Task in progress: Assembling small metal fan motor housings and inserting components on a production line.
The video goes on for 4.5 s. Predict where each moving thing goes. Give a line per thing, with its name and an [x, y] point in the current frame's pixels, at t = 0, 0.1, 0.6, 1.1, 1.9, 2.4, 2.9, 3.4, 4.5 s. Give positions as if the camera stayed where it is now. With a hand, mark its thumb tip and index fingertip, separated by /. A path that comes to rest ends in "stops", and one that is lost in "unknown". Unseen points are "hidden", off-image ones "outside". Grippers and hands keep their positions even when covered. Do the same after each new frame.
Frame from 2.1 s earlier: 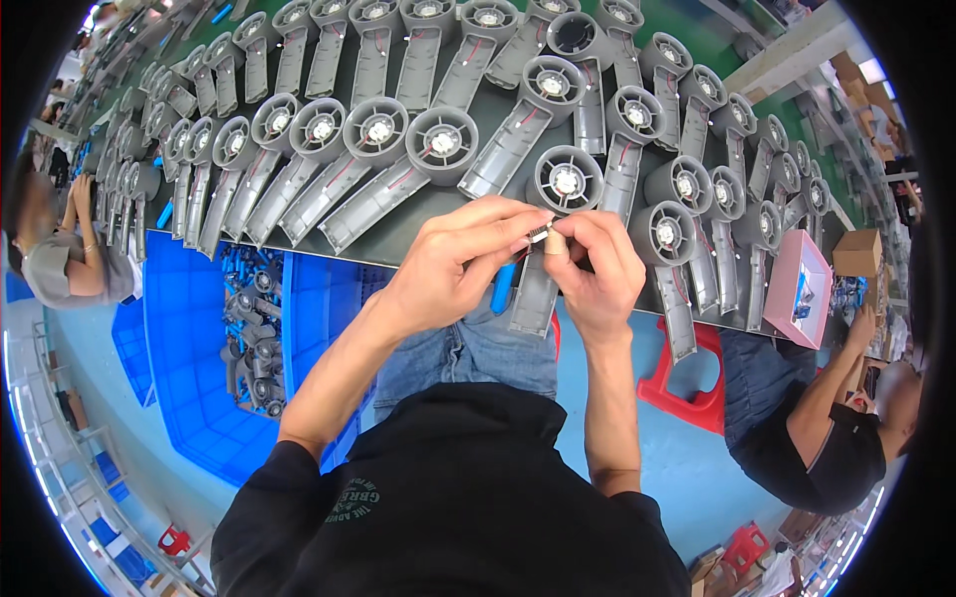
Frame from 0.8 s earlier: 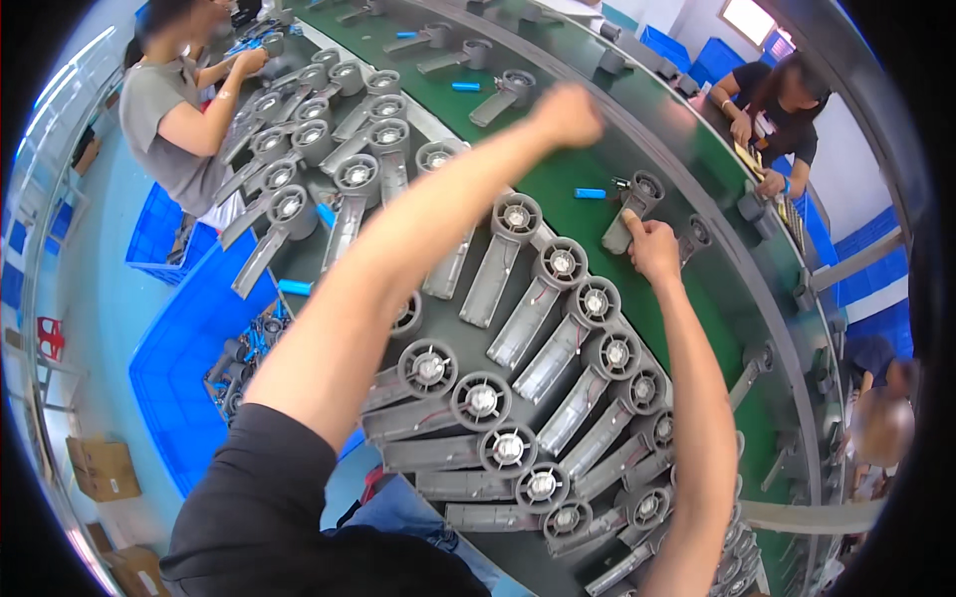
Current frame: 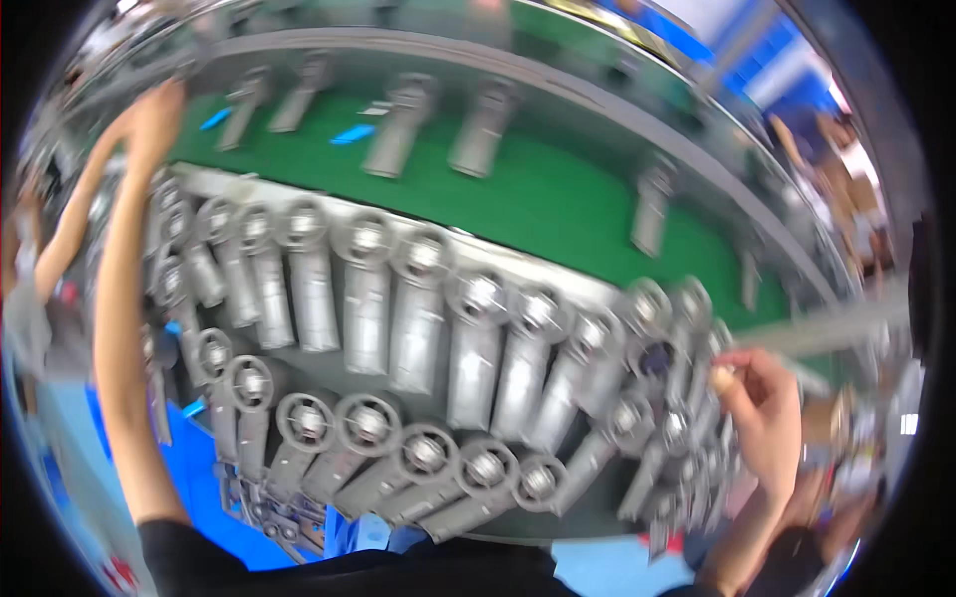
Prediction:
gray fan housing: [179, 75] [203, 75] [580, 518] [575, 484] [585, 493] [589, 495] [586, 495] [586, 498] [589, 505]
blue battery with circuit board: hidden hidden hidden [790, 467] [548, 559] [554, 537] [503, 530] [569, 524] [566, 527]
left hand: [165, 106]/[170, 89] [174, 113]/[185, 88] [520, 579]/[549, 557] [551, 541]/[562, 519] [544, 537]/[558, 520] [569, 523]/[566, 514] [554, 517]/[568, 504] [552, 521]/[573, 503] [542, 521]/[571, 505]
right hand: [711, 377]/[715, 376] [773, 435]/[767, 437] [773, 464]/[777, 454] [791, 468]/[791, 462] [587, 523]/[593, 513] [573, 519]/[576, 510] [570, 509]/[577, 504] stops

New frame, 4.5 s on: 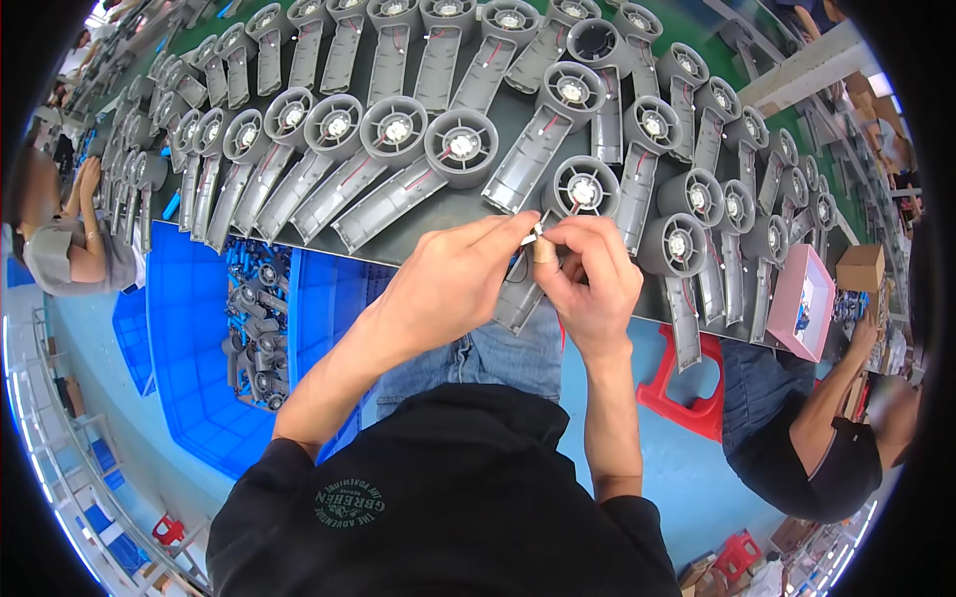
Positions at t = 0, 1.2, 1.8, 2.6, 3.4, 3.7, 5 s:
gray fan housing: [563, 227] [568, 237] outside outside outside outside hidden
blue battery with circuit board: [527, 242] [505, 248] outside outside outside outside hidden
gray fan housing: hidden hidden hidden outside [554, 210] [564, 219] [564, 219]
blue battery with circuit board: hidden hidden hidden hidden [806, 288] [853, 269] [498, 194]
left hand: [503, 250]/[533, 214] [521, 243]/[543, 219] outside outside [515, 298]/[523, 249] [517, 292]/[514, 239] [501, 198]/[522, 178]
right hand: [541, 240]/[553, 235] [563, 294]/[562, 301] outside outside [814, 277]/[819, 276] [860, 283]/[863, 279] [632, 294]/[640, 270]

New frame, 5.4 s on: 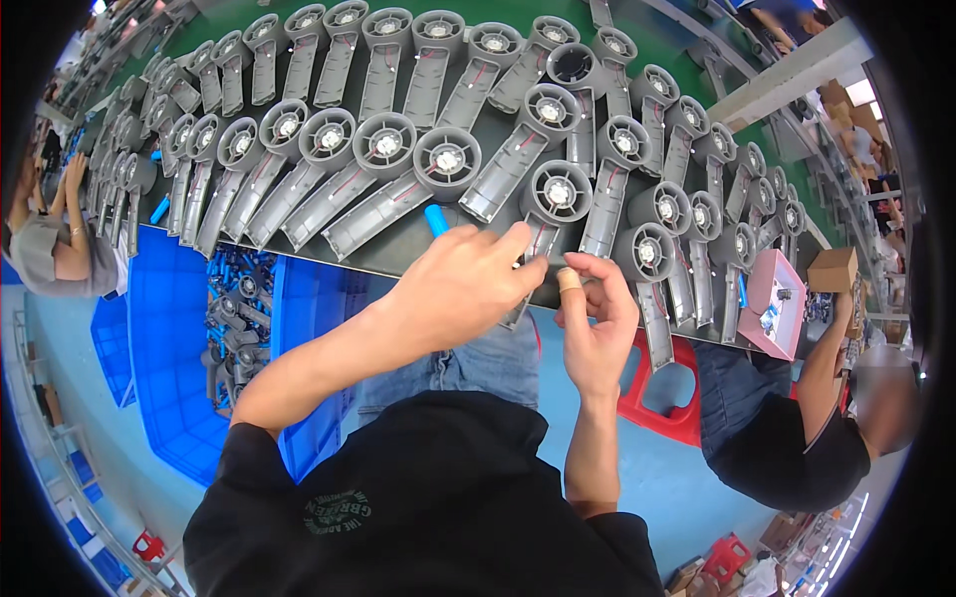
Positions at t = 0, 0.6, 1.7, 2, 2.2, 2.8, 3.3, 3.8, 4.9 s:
gray fan housing: [545, 231] [540, 233] [540, 233] [537, 234] [534, 235] [534, 238] outside outside outside
blue battery with circuit board: [439, 224] [502, 224] [520, 242] [519, 243] [517, 242] [527, 233] outside outside outside
gray fan housing: hidden hidden hidden hidden hidden hidden outside outside [509, 212]
left hand: [518, 276]/[535, 261] [521, 237]/[530, 206] [502, 258]/[519, 227] [499, 257]/[525, 228] [496, 254]/[525, 226] [512, 250]/[532, 217] outside [227, 17]/[218, 8] [469, 309]/[479, 276]
right hand: [563, 279]/[568, 261] [532, 239]/[546, 225] [535, 247]/[544, 240] [535, 247]/[542, 241] [532, 246]/[540, 241] [534, 300]/[540, 302] outside outside [761, 330]/[774, 320]

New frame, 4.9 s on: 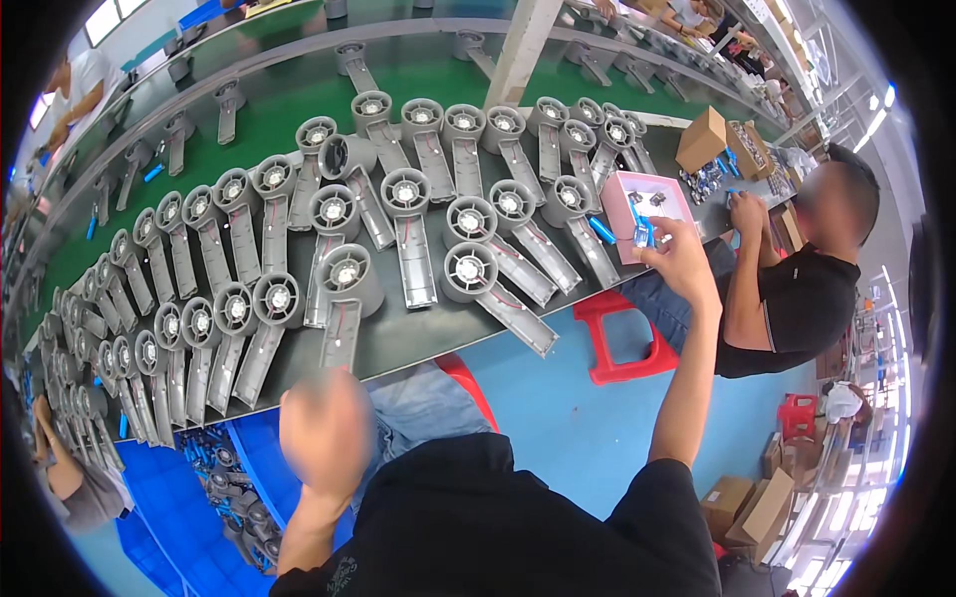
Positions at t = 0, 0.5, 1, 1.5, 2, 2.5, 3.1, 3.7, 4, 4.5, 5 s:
gray fan housing: [344, 306] [378, 293] [378, 293] [374, 297] [374, 299] [371, 307] [368, 310] [364, 313] [368, 316] [200, 128] [171, 141]
blue battery with circuit board: [621, 233] [525, 263] [414, 302] [333, 330] [340, 319] [358, 314] [360, 320] [362, 337] [345, 328] [171, 128] [150, 169]
left hand: [355, 395]/[342, 368] [393, 369]/[367, 331] [341, 344]/[336, 314] [364, 309]/[364, 301] [340, 334]/[338, 295] [353, 327]/[352, 296] [354, 336]/[352, 302] [355, 341]/[362, 310] [348, 330]/[350, 304] [180, 125]/[189, 123] [88, 228]/[82, 228]
right hand: [645, 244]/[657, 226] [558, 278]/[572, 237] [408, 327]/[400, 306] [378, 316]/[375, 293] [381, 301]/[379, 292] [377, 313]/[376, 303] [378, 315]/[378, 306] [377, 323]/[380, 313] [403, 358]/[407, 352] [217, 138]/[238, 141] [216, 135]/[234, 120]

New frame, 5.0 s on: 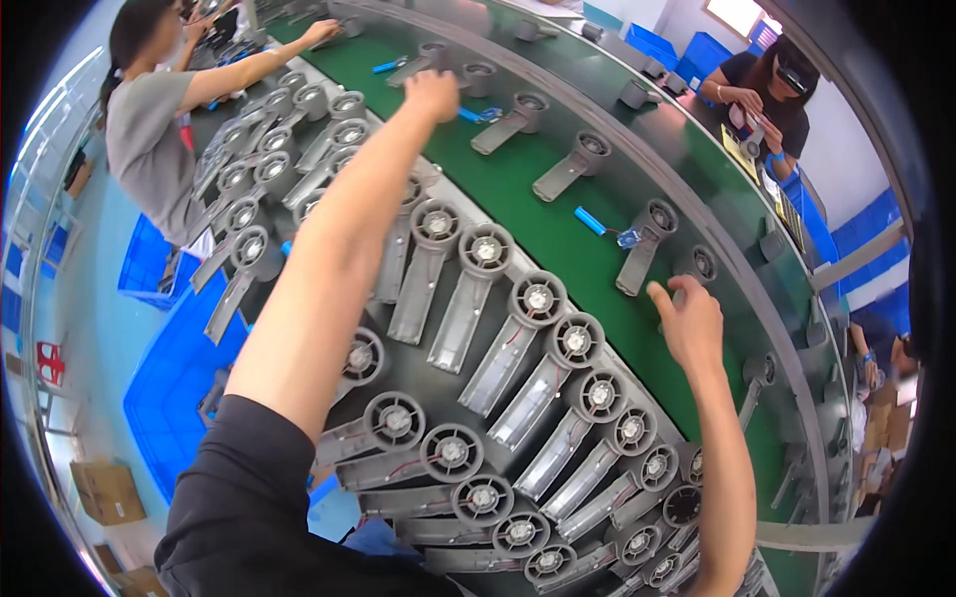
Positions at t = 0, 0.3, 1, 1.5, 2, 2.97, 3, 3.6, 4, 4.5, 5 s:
gray fan housing: [424, 61] [456, 63] outside outside outside [562, 595] [562, 595] outside outside outside outside
blue battery with circuit board: hidden hidden hidden outside outside [541, 595] outside [543, 594] outside outside outside
left hand: [457, 96]/[452, 84] [448, 74]/[454, 64] outside outside outside [523, 584]/[534, 581] [524, 586]/[534, 584] [527, 590]/[532, 587] [525, 591]/[542, 592] [527, 588]/[555, 587] [526, 587]/[552, 592]
right hand: [660, 289]/[678, 292] [717, 428]/[728, 422] outside outside outside [550, 593]/[557, 591] [550, 593]/[557, 592] [549, 596]/[551, 590] [547, 596]/[549, 588] [551, 591]/[559, 595] [548, 589]/[557, 595]

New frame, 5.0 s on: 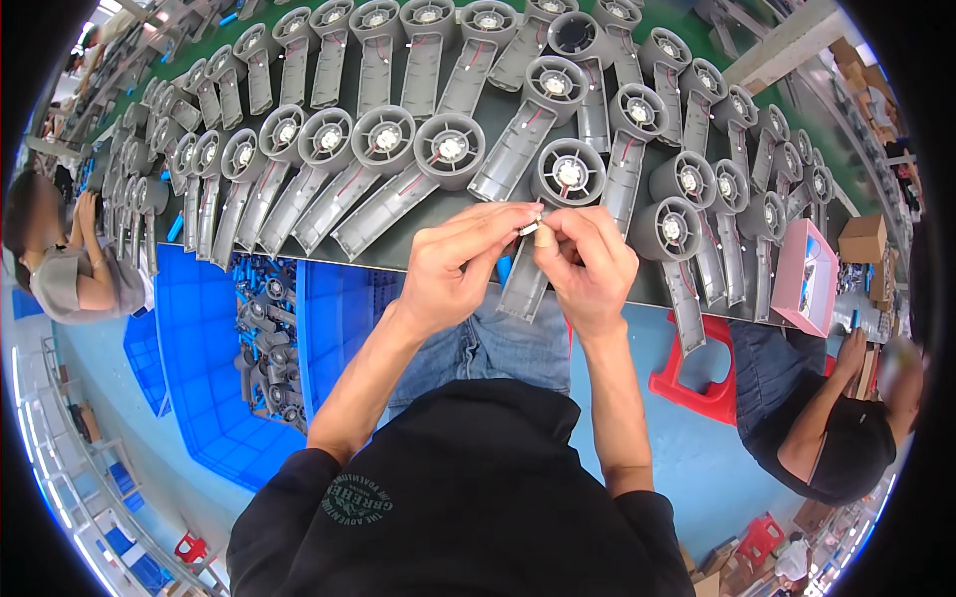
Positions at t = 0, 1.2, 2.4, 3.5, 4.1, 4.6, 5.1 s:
gray fan housing: [551, 218] outside outside hidden hidden hidden hidden
blue battery with circuit board: [515, 249] outside outside hidden hidden hidden hidden
gray fan housing: hidden hidden [197, 1] [565, 215] stops
blue battery with circuit board: hidden hidden hidden [708, 301] [523, 246] stops
left hand: [504, 230]/[531, 209] outside [133, 80]/[134, 61] [533, 286]/[539, 219] [536, 265]/[547, 249] [525, 228]/[530, 214] [520, 239]/[532, 198]
right hand: [541, 223]/[551, 217] outside [818, 159]/[812, 179] [763, 301]/[787, 273] [609, 253]/[608, 232] [548, 231]/[553, 213] [546, 228]/[551, 217]

